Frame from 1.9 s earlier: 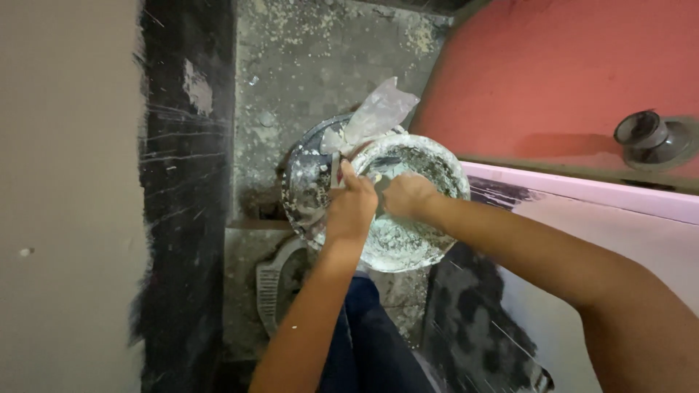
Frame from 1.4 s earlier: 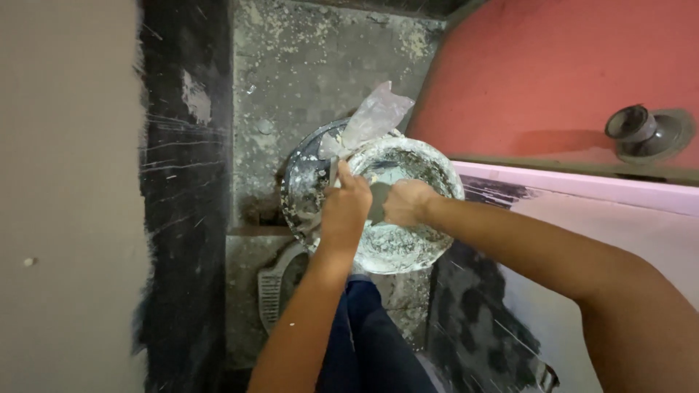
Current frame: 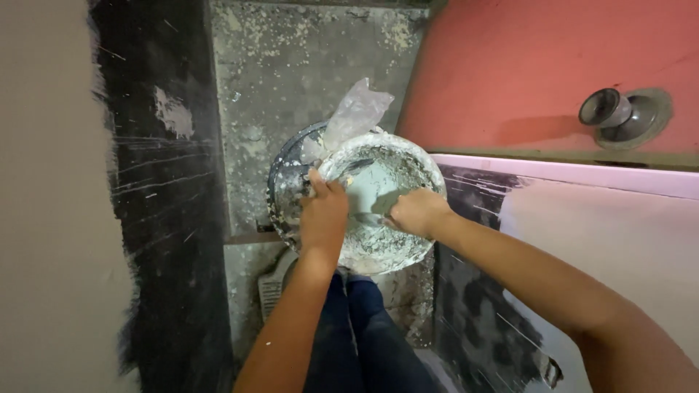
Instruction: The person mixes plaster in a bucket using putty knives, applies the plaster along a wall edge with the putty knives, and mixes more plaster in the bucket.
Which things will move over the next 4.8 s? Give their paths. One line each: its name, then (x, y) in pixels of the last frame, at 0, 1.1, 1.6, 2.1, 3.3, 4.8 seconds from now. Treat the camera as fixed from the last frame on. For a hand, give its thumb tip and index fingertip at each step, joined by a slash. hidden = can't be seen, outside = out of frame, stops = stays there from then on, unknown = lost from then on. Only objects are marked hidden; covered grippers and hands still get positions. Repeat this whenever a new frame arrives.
putty knife with yellow and red handle: (345, 176) (348, 175) (348, 177) (353, 183) (388, 246) (383, 268)
putty knife with dark handle: (380, 221) (378, 206) (377, 213) (415, 227) (446, 247) (418, 268)
left hand: (325, 199)/(322, 187) (327, 196)/(324, 188) (330, 198)/(325, 191) (342, 207)/(330, 192) (386, 280)/(388, 274) (385, 300)/(381, 275)
right hand: (385, 225)/(408, 221) (390, 212)/(399, 213) (386, 220)/(408, 219) (432, 234)/(437, 248) (469, 282)/(469, 260) (438, 298)/(424, 284)

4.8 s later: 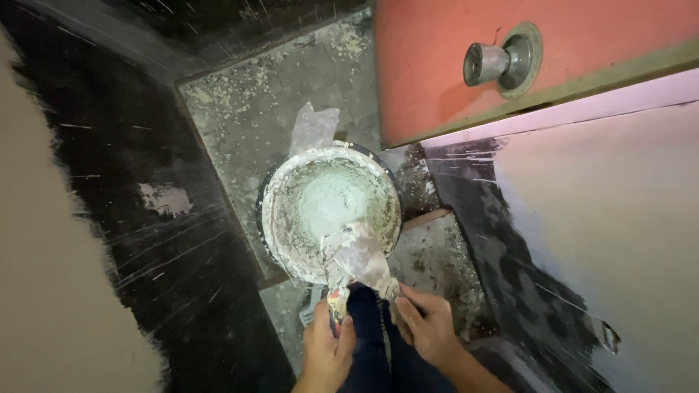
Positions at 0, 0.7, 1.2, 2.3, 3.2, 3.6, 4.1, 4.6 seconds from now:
putty knife with yellow and red handle: (337, 286) (317, 270) (313, 262) (320, 275) (334, 278) (332, 267) (316, 251) (302, 250)
putty knife with dark handle: (377, 275) (367, 239) (378, 265) (364, 247) (358, 247) (357, 243) (340, 253) (329, 247)
left hand: (346, 317)/(338, 294) (311, 301)/(293, 290) (319, 292)/(305, 289) (316, 300)/(303, 280) (333, 298)/(324, 282) (331, 299)/(322, 280) (316, 288)/(310, 273) (300, 281)/(297, 274)
right hand: (401, 299)/(389, 288) (391, 270)/(388, 247) (404, 297)/(391, 278) (389, 275)/(377, 253) (375, 286)/(366, 254) (377, 280)/(370, 250) (365, 293)/(352, 263) (354, 284)/(341, 260)

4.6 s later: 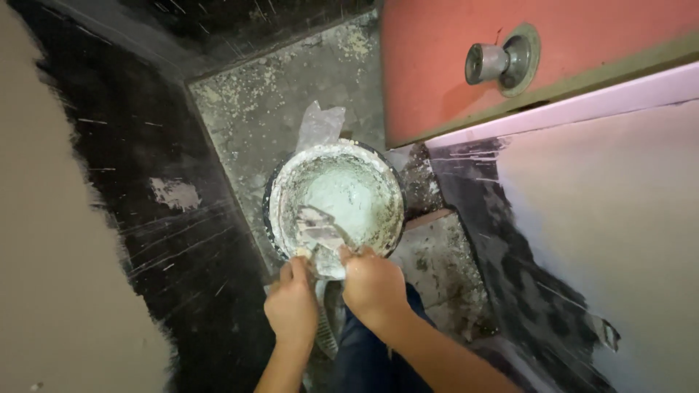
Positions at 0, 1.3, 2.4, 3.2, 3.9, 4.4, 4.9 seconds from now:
putty knife with yellow and red handle: (306, 242) (322, 240) (328, 246) (319, 237) (313, 253) (327, 267) (303, 233)
putty knife with dark handle: (332, 239) (373, 264) (372, 253) (389, 243) (377, 249) (367, 232) (377, 239)
left hand: (304, 272)/(301, 265) (309, 278)/(311, 268) (328, 269)/(330, 272) (302, 275)/(296, 256) (286, 291)/(288, 266) (295, 300)/(302, 277) (295, 264)/(286, 257)
right hand: (356, 274)/(344, 251) (397, 265)/(373, 269) (390, 292)/(390, 265) (411, 276)/(410, 252) (402, 283)/(391, 257) (387, 254)/(381, 234) (390, 257)/(387, 243)

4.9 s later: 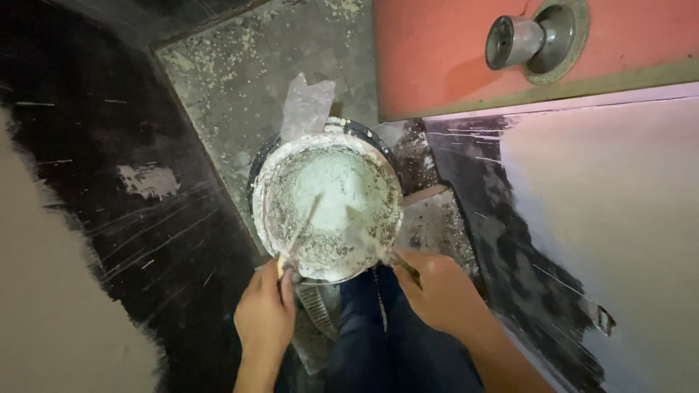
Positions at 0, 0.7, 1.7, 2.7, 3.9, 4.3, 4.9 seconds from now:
putty knife with yellow and red handle: (296, 238) (281, 215) (285, 220) stops
putty knife with dark handle: (380, 250) (338, 193) (355, 209) (333, 249) (332, 224) (316, 209) (319, 212)
left hand: (287, 274)/(277, 265) (289, 242)/(270, 240) (285, 250)/(271, 245) (291, 257)/(277, 254) (284, 251)/(276, 247) stops
right hand: (394, 272)/(391, 253) (354, 225)/(345, 206) (366, 228)/(365, 214) (351, 266)/(345, 242) (356, 232)/(355, 226) (344, 227)/(335, 215) (344, 233)/(342, 224)

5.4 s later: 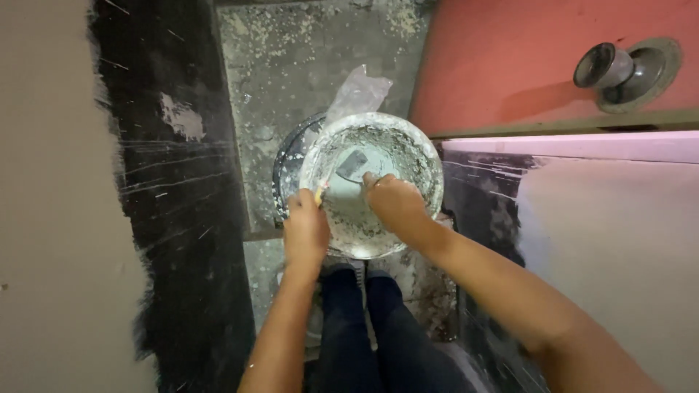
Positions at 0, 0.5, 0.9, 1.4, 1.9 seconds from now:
putty knife with dark handle: (358, 170) (371, 200) (376, 187) (370, 200) (373, 199)
right hand: (374, 189)/(378, 181) (397, 209)/(389, 201) (406, 206)/(401, 196) (385, 201)/(398, 199) (392, 201)/(402, 195)

